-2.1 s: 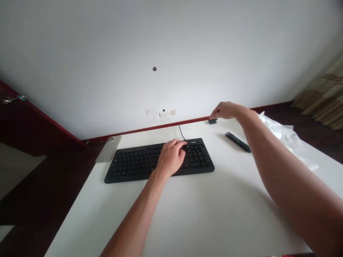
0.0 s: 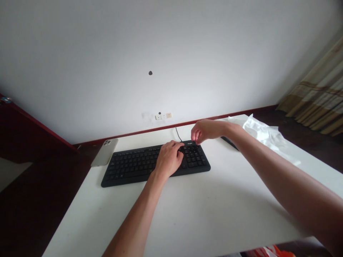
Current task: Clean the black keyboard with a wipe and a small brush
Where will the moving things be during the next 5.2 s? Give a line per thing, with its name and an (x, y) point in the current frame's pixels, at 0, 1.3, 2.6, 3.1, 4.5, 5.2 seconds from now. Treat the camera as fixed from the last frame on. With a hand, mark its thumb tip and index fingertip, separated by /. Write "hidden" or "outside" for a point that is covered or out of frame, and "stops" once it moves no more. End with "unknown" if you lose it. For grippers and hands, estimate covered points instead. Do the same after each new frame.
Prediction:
small black keycap: (195, 142) (189, 150) (188, 150) (188, 147) hidden hidden
right hand: (199, 144)/(194, 142) (193, 153)/(192, 153) (189, 152)/(192, 153) (191, 151)/(190, 147) (214, 120)/(210, 119) (211, 130)/(210, 130)

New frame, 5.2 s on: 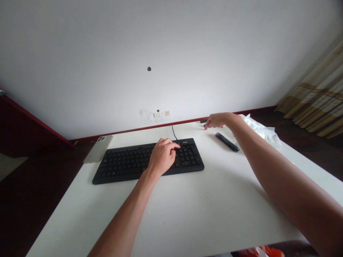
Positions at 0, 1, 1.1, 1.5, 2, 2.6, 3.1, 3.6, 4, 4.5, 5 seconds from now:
small black keycap: (206, 128) (195, 139) (190, 144) (188, 146) (187, 143) (186, 146) stops
right hand: (206, 129)/(205, 129) (196, 139)/(195, 138) (193, 147)/(192, 146) (190, 150)/(190, 148) (190, 145)/(190, 145) (191, 150)/(190, 149) (190, 149)/(189, 148) (193, 149)/(186, 149) (190, 151)/(187, 150) stops

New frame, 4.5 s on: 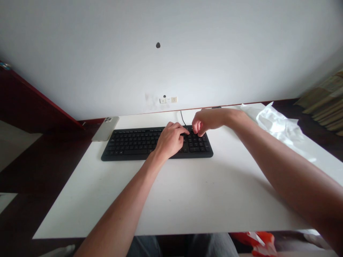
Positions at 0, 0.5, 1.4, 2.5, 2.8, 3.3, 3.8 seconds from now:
small black keycap: hidden hidden hidden hidden hidden (212, 109) (195, 120)
right hand: (201, 137)/(196, 135) (199, 137)/(197, 136) (199, 138)/(198, 135) (220, 101)/(216, 101) (218, 103)/(213, 100) (213, 110)/(208, 108) (197, 122)/(194, 121)

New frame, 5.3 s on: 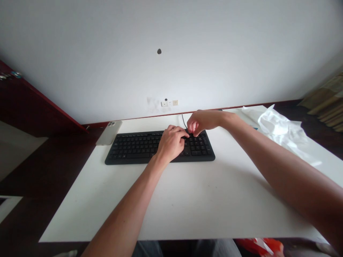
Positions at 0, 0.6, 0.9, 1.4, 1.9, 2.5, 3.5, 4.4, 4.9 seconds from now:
small black keycap: hidden hidden hidden hidden hidden (217, 111) (197, 133) stops
left hand: (179, 138)/(190, 138) (180, 138)/(190, 138) (180, 138)/(190, 138) (181, 137)/(192, 135) (187, 140)/(196, 134) (187, 140)/(197, 131) (181, 137)/(193, 128) (181, 138)/(192, 132) (180, 138)/(192, 132)
right hand: (195, 137)/(191, 134) (194, 138)/(193, 133) (194, 137)/(189, 128) (194, 139)/(190, 130) (227, 102)/(218, 97) (217, 116)/(211, 110) (201, 138)/(196, 135) stops

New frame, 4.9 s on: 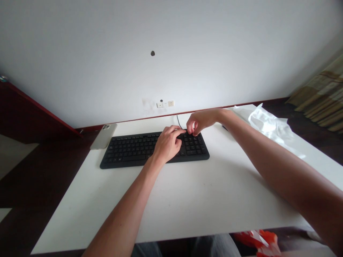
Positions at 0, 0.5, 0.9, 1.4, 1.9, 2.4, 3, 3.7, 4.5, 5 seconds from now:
small black keycap: hidden hidden hidden hidden hidden hidden (214, 110) (214, 110) (204, 113) (206, 126)
left hand: (175, 139)/(186, 132) (175, 139)/(186, 133) (175, 139)/(186, 133) (175, 139)/(187, 133) (175, 139)/(186, 133) (175, 139)/(187, 134) (176, 140)/(188, 133) (193, 147)/(198, 135) (176, 135)/(182, 129) (180, 138)/(190, 134)
right hand: (196, 137)/(191, 135) (195, 137)/(191, 135) (195, 134)/(191, 133) (196, 138)/(193, 135) (196, 137)/(192, 135) (194, 137)/(193, 135) (193, 136)/(189, 132) (221, 110)/(212, 101) (205, 112)/(202, 113) (206, 128)/(204, 127)

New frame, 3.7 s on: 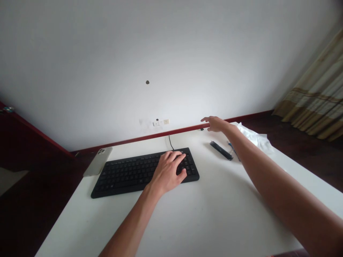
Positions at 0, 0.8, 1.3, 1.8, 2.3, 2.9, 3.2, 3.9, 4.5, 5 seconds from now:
small black keycap: (202, 129) (192, 133) (195, 146) (195, 149) (188, 153) (188, 155) stops
left hand: (184, 168)/(188, 156) (167, 157)/(173, 151) (171, 160)/(180, 155) (184, 166)/(187, 155) (174, 159)/(175, 151) (173, 159)/(175, 153) stops
right hand: (209, 129)/(201, 121) (193, 133)/(191, 134) (196, 147)/(194, 146) (197, 148)/(194, 150) (190, 153)/(188, 153) (191, 155)/(188, 154) (191, 154)/(189, 155) (192, 154)/(187, 156) (192, 153)/(189, 156) (195, 154)/(189, 155)

